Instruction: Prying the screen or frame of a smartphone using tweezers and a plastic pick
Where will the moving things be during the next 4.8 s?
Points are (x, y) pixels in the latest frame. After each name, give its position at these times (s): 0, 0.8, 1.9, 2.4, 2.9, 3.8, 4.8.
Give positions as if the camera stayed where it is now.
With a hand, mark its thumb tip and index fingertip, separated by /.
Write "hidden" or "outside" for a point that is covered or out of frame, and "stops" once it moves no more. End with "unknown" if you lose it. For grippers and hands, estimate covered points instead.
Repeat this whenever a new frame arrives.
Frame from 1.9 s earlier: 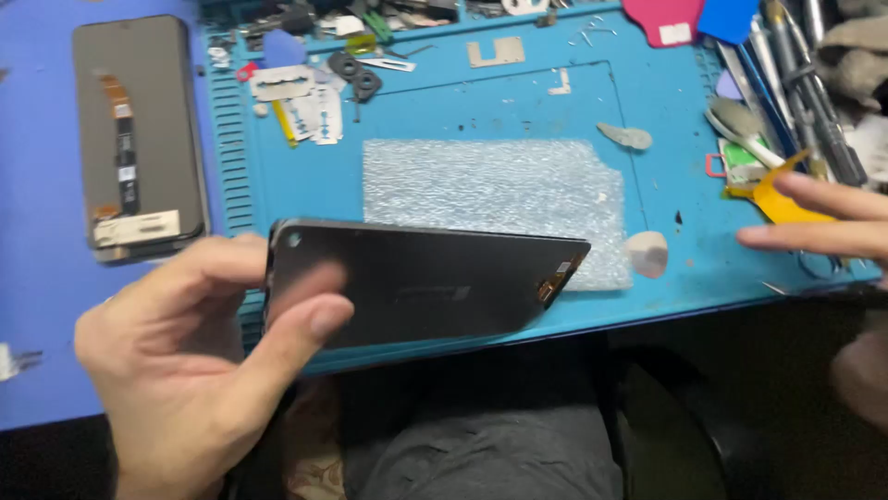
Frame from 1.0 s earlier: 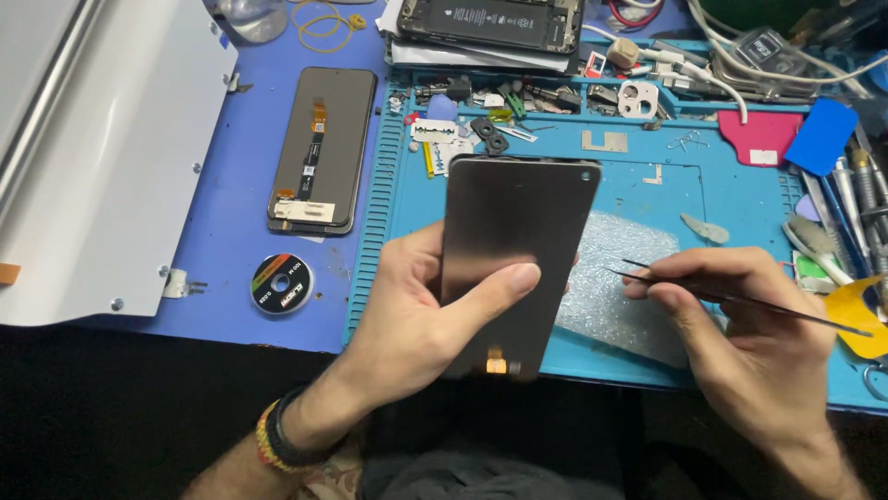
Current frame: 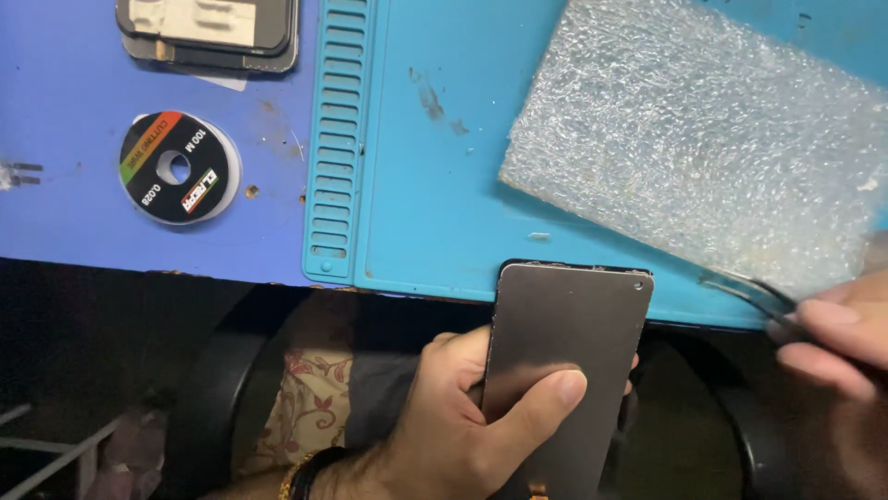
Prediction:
black smartphone screen assembly: (562, 382) (644, 391) (634, 387) (625, 386) (626, 390) stops
black curved tweezers: (787, 314) (770, 272) (810, 260) (793, 281) (792, 271) (791, 268) (784, 255)
left hand: (574, 378)/(599, 369) (659, 364)/(689, 329) (649, 369)/(684, 373) (648, 369)/(668, 395) (646, 368)/(655, 403) (650, 365)/(664, 395) (653, 370)/(682, 364)
right hand: (817, 332)/(806, 312) (821, 287)/(846, 264) (832, 254)/(803, 256) (844, 305)/(854, 275) (858, 273)/(773, 269) (852, 272)/(763, 260) (786, 258)/(735, 245)

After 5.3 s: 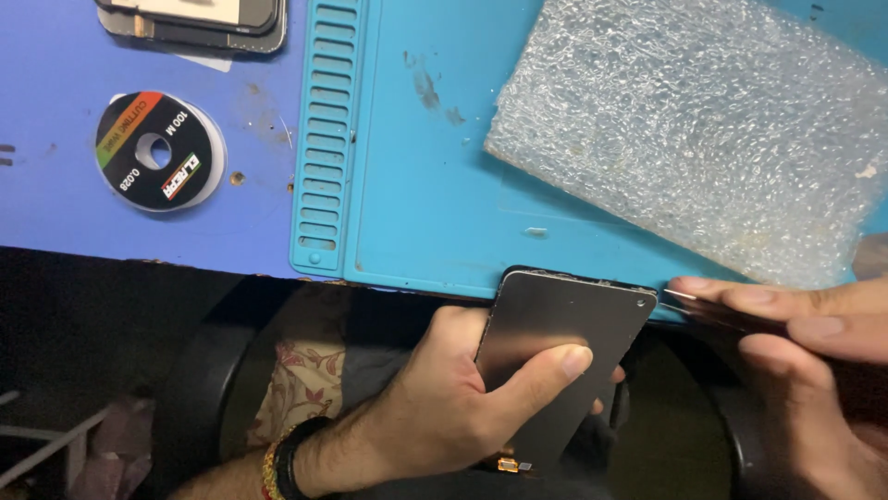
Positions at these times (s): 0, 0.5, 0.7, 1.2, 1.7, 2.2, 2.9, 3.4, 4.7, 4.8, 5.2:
black smartphone screen assembly: (552, 371) (551, 370) (551, 370) (552, 370) (548, 368) (520, 356) stops
black curved tweezers: (749, 319) (750, 319) (746, 318) (737, 329) (746, 344) (734, 361) (720, 327) (725, 327) (726, 333) (725, 331) (718, 319)
left hand: (583, 357)/(607, 368) (582, 356)/(608, 369) (581, 357)/(609, 372) (582, 356)/(609, 364) (580, 353)/(609, 369) (555, 347)/(575, 369) (551, 343)/(573, 361) (551, 343)/(573, 361) (556, 343)/(575, 358) (557, 340)/(561, 368) (554, 340)/(564, 345)
right hand: (780, 345)/(800, 316) (789, 338)/(802, 311) (784, 335)/(793, 316) (761, 357)/(795, 343) (770, 385)/(700, 292) (791, 425)/(778, 373) (750, 333)/(728, 319) (758, 330)/(746, 324) (747, 339)/(753, 317) (755, 336)/(743, 325) (737, 310)/(735, 314)

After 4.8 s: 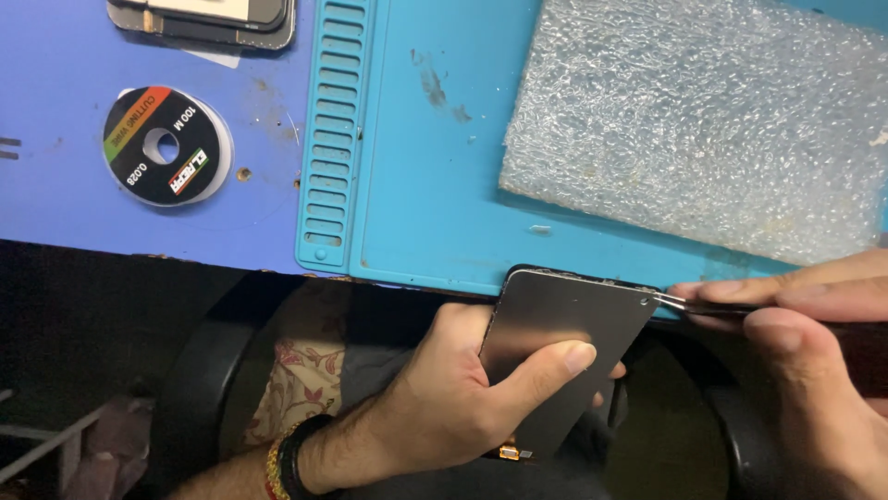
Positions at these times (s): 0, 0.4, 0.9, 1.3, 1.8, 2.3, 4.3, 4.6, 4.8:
black curved tweezers: (749, 311) (740, 301) (743, 300) (754, 298) (791, 297) (751, 312) (817, 351) (800, 352) (738, 318)
left hand: (586, 351)/(595, 375) (583, 351)/(593, 352) (586, 353)/(608, 363) (587, 352)/(593, 369) (583, 355)/(609, 363) (586, 353)/(591, 359) (580, 353)/(603, 354) (582, 353)/(608, 361) (581, 352)/(609, 343)
right hand: (780, 313)/(766, 302) (757, 290)/(756, 292) (765, 290)/(758, 294) (781, 293)/(757, 300) (853, 288)/(760, 287) (785, 309)/(787, 291) outside/(789, 329) (743, 322)/(705, 279) (637, 294)/(635, 260)

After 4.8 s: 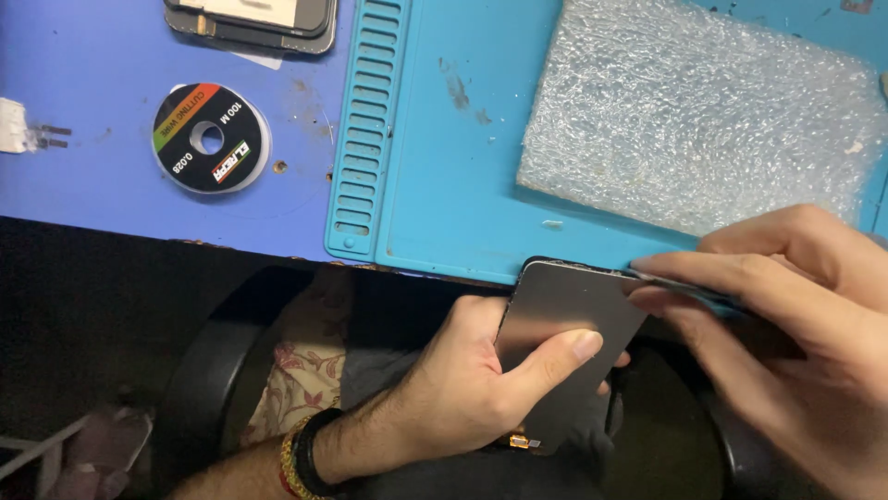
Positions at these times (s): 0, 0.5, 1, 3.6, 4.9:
black smartphone screen assembly: (565, 357) (569, 358) (572, 358) (547, 322) (549, 357)
black curved tweezers: (735, 308) (664, 323) hidden outside (726, 307)
left hand: (592, 342)/(616, 336) (597, 343)/(617, 329) (598, 339)/(620, 349) (577, 346)/(593, 350) (572, 328)/(600, 373)
right hand: (643, 288)/(640, 256) (707, 315)/(656, 265) (781, 263)/(757, 288) (783, 344)/(742, 300) (734, 303)/(686, 292)

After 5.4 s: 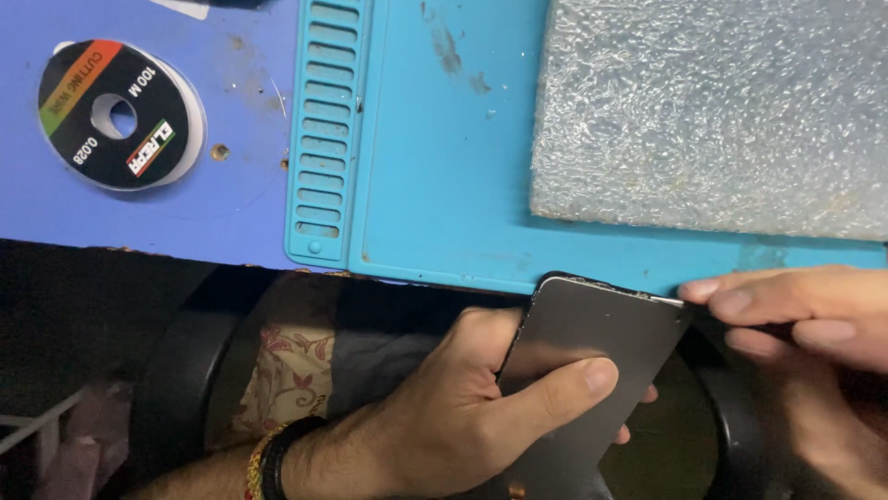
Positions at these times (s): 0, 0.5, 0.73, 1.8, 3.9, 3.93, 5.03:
black smartphone screen assembly: (580, 394) (581, 395) (582, 395) (578, 398) (571, 396) (576, 397) (557, 392)
black curved tweezers: (770, 328) (771, 326) (766, 316) (777, 321) hidden hidden outside
left hand: (608, 374)/(639, 389) (607, 370)/(643, 404) (613, 371)/(641, 394) (607, 372)/(634, 399) (607, 367)/(638, 397) (609, 368)/(639, 394) (598, 362)/(619, 374)
right hand: (768, 334)/(814, 326) (833, 380)/(812, 336) (769, 335)/(768, 319) (786, 322)/(812, 326) unknown

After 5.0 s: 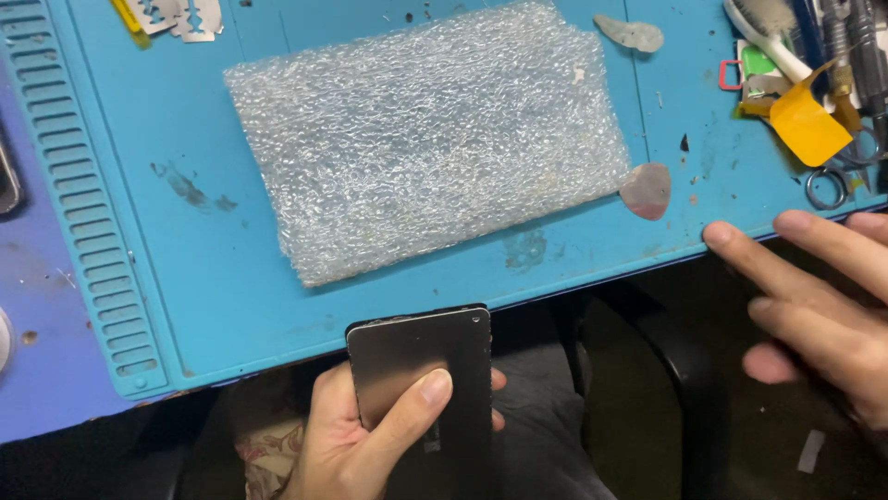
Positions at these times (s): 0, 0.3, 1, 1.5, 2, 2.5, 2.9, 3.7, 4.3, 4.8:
black smartphone screen assembly: (426, 411) (427, 412) (423, 434) (410, 414) stops
black curved tweezers: (830, 386) (768, 362) (636, 311) (549, 278) (578, 280) (548, 285) stops
left hand: (445, 372)/(485, 372) (443, 375)/(482, 366) (421, 406)/(485, 422) (407, 371)/(469, 399) (407, 372)/(462, 406) (407, 369)/(471, 403) (408, 369)/(461, 403) (413, 369)/(451, 422) (409, 371)/(468, 404) (410, 371)/(451, 429)
right hand: (749, 344)/(764, 303) (844, 355)/(808, 325) unknown

